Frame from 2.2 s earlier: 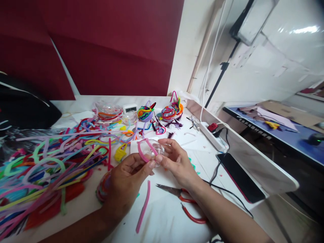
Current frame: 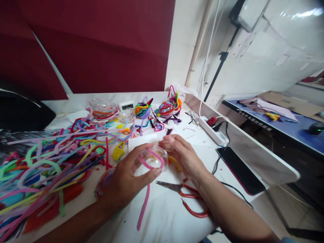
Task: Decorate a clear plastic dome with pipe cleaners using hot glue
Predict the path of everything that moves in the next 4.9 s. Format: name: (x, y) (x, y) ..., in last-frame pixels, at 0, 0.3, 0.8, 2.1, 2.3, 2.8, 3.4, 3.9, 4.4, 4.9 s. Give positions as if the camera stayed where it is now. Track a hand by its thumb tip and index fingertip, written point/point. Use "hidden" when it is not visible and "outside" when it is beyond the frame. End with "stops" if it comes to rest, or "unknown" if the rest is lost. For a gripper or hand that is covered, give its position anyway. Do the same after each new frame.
clear plastic dome with pink pipe cleaner loop: (153, 159) (146, 150) (143, 148) (145, 151) (146, 153) (146, 155) (146, 155) (146, 156) stops
left hand: (160, 166)/(153, 148) (152, 155)/(142, 139) (149, 153)/(138, 138) (147, 150)/(141, 141) (149, 153)/(144, 142) (150, 154)/(145, 145) (151, 155)/(148, 145) (151, 157)/(145, 148) (152, 160)/(144, 145) (151, 159)/(146, 151)
right hand: (168, 139)/(166, 141) (174, 135)/(173, 145) (166, 143)/(167, 148) (161, 159)/(160, 153) (153, 170)/(152, 153) (156, 167)/(151, 157) (157, 165)/(153, 157) (158, 164)/(153, 157) stops

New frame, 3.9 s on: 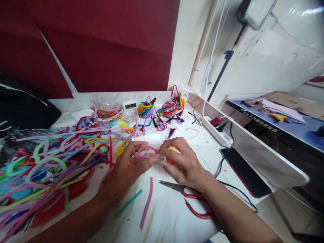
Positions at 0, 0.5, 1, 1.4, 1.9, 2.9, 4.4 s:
left hand: (155, 156)/(149, 147) (155, 159)/(148, 143) (155, 158)/(150, 149) (154, 158)/(151, 149) (154, 159)/(152, 150) (154, 160)/(154, 152) (151, 156)/(145, 147)
right hand: (162, 163)/(157, 156) (163, 164)/(156, 158) (164, 162)/(158, 157) (164, 162)/(159, 157) (164, 162)/(159, 155) (160, 160)/(162, 144) (154, 165)/(163, 141)

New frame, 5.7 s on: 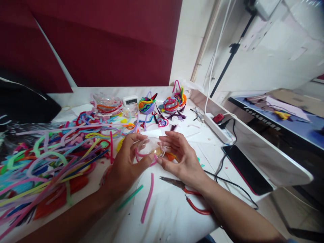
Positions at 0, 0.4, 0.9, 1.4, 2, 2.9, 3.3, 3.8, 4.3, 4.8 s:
clear plastic dome with pink pipe cleaner loop: (150, 150) (149, 149) (149, 150) (149, 151) (154, 146) (156, 141) (156, 139) (154, 139) (149, 135) (149, 134)
green zigzag pipe cleaner: (200, 162) (200, 162) (200, 162) (200, 162) (200, 162) (200, 162) (200, 162) (200, 162) (200, 162) (194, 152)
left hand: (155, 153)/(145, 140) (154, 151)/(142, 139) (154, 152)/(141, 140) (153, 150)/(141, 140) (150, 145)/(146, 137) (144, 140)/(144, 135) (142, 140)/(142, 138) (140, 142)/(141, 136) (137, 139)/(138, 130) (137, 140)/(137, 134)
right hand: (157, 162)/(166, 135) (155, 160)/(165, 137) (156, 159)/(167, 139) (158, 157)/(168, 140) (160, 158)/(174, 138) (168, 147)/(176, 133) (170, 143)/(173, 132) (170, 139)/(170, 134) (185, 138)/(184, 142) (195, 155)/(198, 156)

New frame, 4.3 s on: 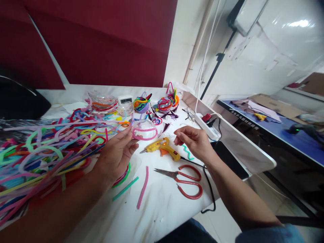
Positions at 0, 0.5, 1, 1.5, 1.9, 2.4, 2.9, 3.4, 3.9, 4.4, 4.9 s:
clear plastic dome with pink pipe cleaner loop: (144, 130) (144, 130) (146, 132) (149, 137) (147, 138) stops
green zigzag pipe cleaner: (188, 152) (185, 147) (186, 146) (154, 138) (147, 142) (145, 141) (144, 140) (144, 139) (147, 140) (148, 141) (145, 139)
left hand: (133, 134)/(134, 126) (133, 135)/(133, 129) (135, 137)/(136, 129) (139, 139)/(141, 131) (139, 139)/(139, 130) (140, 139)/(139, 130) (139, 138)/(135, 127) (139, 135)/(139, 133) (140, 138)/(137, 133) stops
right hand: (176, 132)/(176, 136) (185, 150)/(188, 151) (189, 148)/(187, 150) (162, 144)/(159, 146) (156, 143)/(152, 146) (152, 142)/(151, 146) (153, 142)/(151, 142) (153, 143)/(151, 143) (156, 142)/(157, 141) (158, 146)/(156, 144) (159, 146)/(155, 143)

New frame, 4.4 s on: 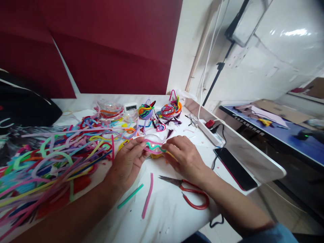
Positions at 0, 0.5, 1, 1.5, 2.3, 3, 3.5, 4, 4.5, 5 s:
right hand: (164, 152)/(162, 150) (165, 152)/(161, 149) (163, 149)/(164, 157) (157, 150)/(164, 163) (161, 147)/(165, 153) (164, 147)/(166, 152) (162, 150)/(164, 154) (163, 152)/(164, 151) (164, 154)/(167, 146) (164, 154)/(169, 140)

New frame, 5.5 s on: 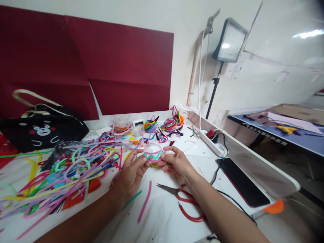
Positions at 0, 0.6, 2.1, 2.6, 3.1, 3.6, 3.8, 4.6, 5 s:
clear plastic dome with pink pipe cleaner loop: (153, 152) (151, 155) (152, 155) (150, 156) (150, 158) stops
left hand: (148, 157)/(142, 151) (146, 161)/(141, 156) (144, 162)/(141, 156) (141, 161)/(139, 157) (143, 163)/(140, 158) stops
right hand: (159, 154)/(165, 149) (158, 156)/(164, 151) (157, 159)/(163, 155) (156, 165)/(159, 163) (161, 163)/(158, 161) (162, 163)/(160, 165) (162, 162)/(160, 164) (162, 160)/(160, 162) (163, 159)/(159, 160)

